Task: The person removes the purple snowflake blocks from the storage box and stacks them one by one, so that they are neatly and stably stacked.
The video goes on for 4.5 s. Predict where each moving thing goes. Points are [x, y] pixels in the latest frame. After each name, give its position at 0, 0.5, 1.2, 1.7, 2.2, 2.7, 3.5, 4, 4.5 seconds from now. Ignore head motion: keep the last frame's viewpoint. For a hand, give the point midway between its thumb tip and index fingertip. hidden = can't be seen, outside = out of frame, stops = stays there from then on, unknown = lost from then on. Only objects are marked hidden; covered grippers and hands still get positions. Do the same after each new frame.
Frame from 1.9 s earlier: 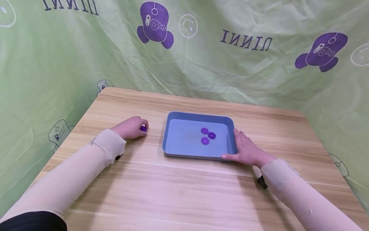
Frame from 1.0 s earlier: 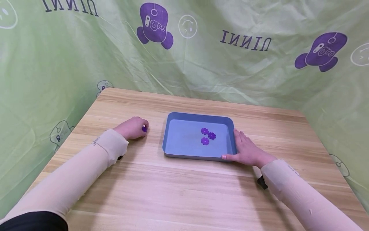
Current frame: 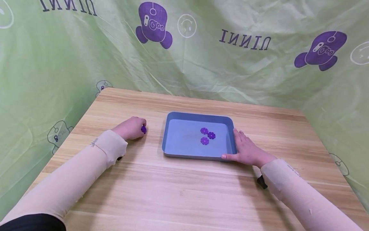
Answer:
left hand: [142, 131] [142, 132] [147, 114] [170, 111] [195, 114] [205, 122] [206, 132] [204, 132] [198, 124]

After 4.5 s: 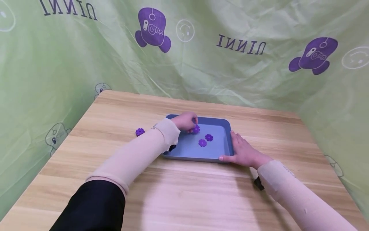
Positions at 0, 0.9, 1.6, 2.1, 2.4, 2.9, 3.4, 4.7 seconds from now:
purple snowflake block: [196, 130] [178, 118] [147, 118] [138, 123] [138, 127] [139, 130] [140, 131] hidden
left hand: [196, 126] [175, 115] [144, 116] [134, 121] [135, 126] [135, 128] [136, 127] [173, 114]

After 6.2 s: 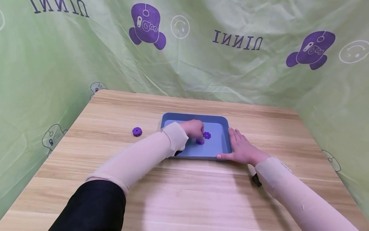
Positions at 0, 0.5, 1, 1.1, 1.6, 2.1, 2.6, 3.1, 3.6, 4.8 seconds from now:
purple snowflake block: [200, 141] [200, 141] [188, 124] [182, 123] [160, 122] [146, 122] [136, 126] [136, 129] stops
left hand: [202, 140] [201, 140] [185, 123] [179, 122] [156, 121] [143, 120] [133, 124] [132, 127] [132, 127] [137, 132]

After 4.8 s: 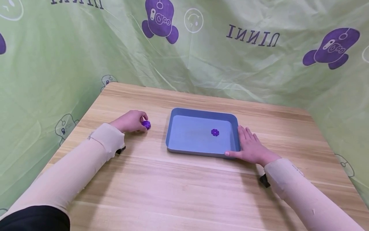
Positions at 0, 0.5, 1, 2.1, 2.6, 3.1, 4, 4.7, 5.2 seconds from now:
left hand: [146, 126] [146, 126] [148, 128] [147, 128] [147, 128] [147, 128] [147, 115] [168, 102] [189, 103]

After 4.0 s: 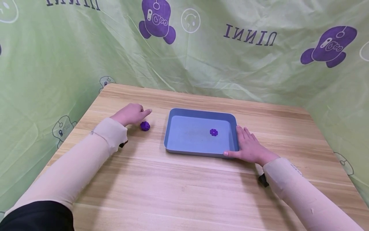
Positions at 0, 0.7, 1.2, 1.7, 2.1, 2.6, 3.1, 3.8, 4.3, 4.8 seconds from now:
dark purple snowflake block: [214, 132] [214, 132] [214, 132] [214, 132] [214, 132] [215, 133] [208, 129] [197, 123] [171, 117] [151, 116]
left hand: [145, 116] [166, 103] [187, 103] [203, 113] [213, 124] [216, 133] [210, 131] [196, 124] [170, 116] [149, 114]

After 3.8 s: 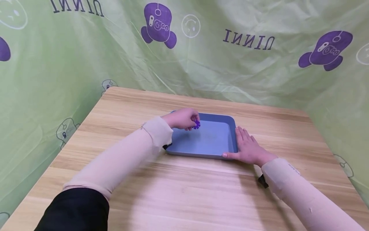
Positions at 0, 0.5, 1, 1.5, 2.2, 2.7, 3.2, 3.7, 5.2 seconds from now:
dark purple snowflake block: [197, 124] [172, 119] [153, 117] [140, 121] [142, 123] [143, 124] [145, 125] stops
left hand: [196, 125] [170, 118] [150, 116] [138, 119] [138, 121] [140, 122] [140, 123] stops

